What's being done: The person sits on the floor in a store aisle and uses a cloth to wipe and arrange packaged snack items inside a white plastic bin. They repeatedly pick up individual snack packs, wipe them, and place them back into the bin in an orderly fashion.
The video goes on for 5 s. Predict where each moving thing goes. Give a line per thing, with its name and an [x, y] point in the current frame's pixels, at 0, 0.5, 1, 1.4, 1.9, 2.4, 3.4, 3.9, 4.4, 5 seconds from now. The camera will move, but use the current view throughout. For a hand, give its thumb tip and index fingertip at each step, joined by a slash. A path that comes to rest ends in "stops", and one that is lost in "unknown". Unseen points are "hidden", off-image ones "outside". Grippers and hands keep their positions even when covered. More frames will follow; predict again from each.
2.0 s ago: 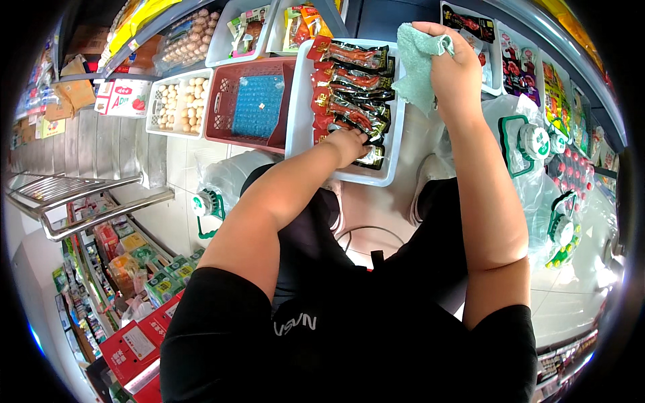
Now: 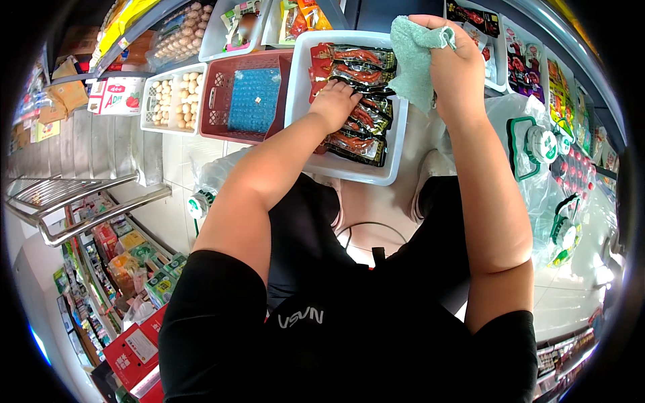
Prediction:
left hand: [348, 102]/[356, 95] [332, 123]/[337, 109] [344, 127]/[349, 117] [331, 68]/[344, 45] [327, 60]/[336, 48] [328, 118]/[333, 110] [347, 85]/[353, 74] [335, 115]/[338, 103] [337, 129]/[342, 119] [347, 76]/[348, 68]

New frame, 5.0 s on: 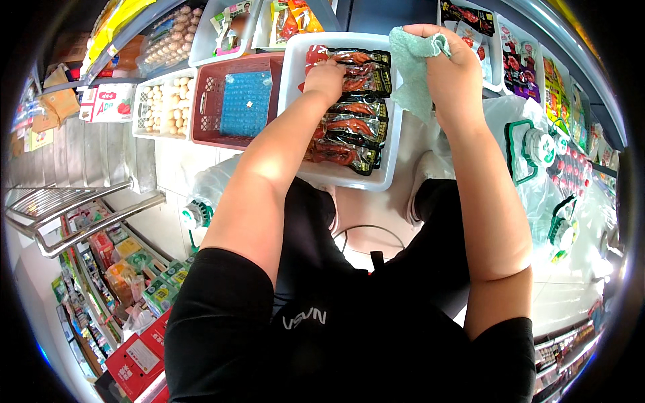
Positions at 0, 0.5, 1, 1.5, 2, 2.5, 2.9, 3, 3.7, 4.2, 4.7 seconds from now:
left hand: [340, 79]/[341, 71] [336, 124]/[340, 118] [352, 149]/[375, 127] [357, 147]/[386, 133] [324, 87]/[329, 74] [314, 77]/[322, 67] [312, 77]/[318, 66] [317, 76]/[322, 64] [328, 78]/[335, 56] [347, 89]/[348, 67] [348, 88]/[347, 58]

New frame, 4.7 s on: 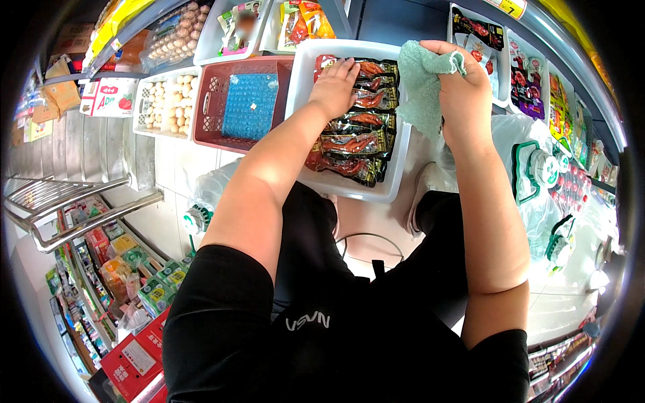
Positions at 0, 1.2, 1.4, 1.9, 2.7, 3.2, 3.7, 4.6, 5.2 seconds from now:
green cloth: [420, 83] [431, 81] [433, 94] [340, 150] [414, 175] [416, 179] [417, 188] [413, 150] [400, 131]
white plastic bin of snack packs: [348, 119] [346, 117] [347, 119] [347, 119] [357, 105] [357, 108] [386, 119] [428, 64] [419, 27]
left hand: [355, 97]/[356, 65] [309, 75]/[302, 59] [320, 74]/[316, 63] [336, 126]/[354, 128] [408, 174]/[417, 158] [411, 181]/[416, 164] [415, 191]/[420, 171] [412, 153]/[413, 132] [398, 131]/[401, 115]
right hand: [439, 64]/[422, 47] [447, 60]/[433, 44] [439, 71]/[425, 55] [355, 173]/[347, 150] [360, 174]/[349, 166] [363, 173]/[354, 163] [384, 184]/[383, 169] [436, 114]/[426, 106] [432, 61]/[427, 61]

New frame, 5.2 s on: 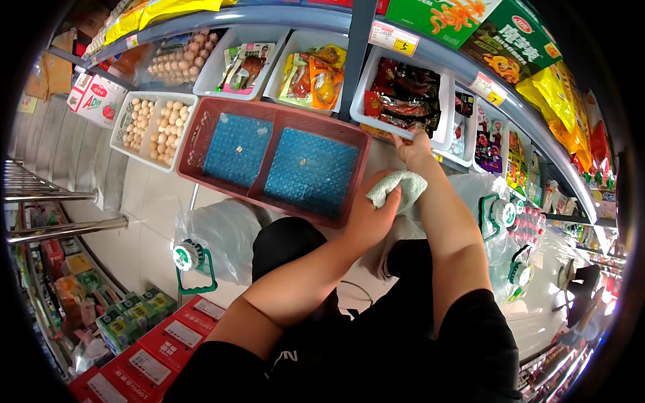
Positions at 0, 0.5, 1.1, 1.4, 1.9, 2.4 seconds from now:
left hand: [398, 189]/[400, 176] [398, 190]/[400, 178] [398, 193]/[401, 182] [398, 191]/[400, 180] [398, 195]/[400, 183] [400, 198]/[402, 189]
right hand: [413, 127]/[409, 127] [409, 131]/[406, 125] [404, 131]/[400, 127] [404, 139]/[394, 135] [404, 135]/[395, 131] [402, 132]/[395, 127]

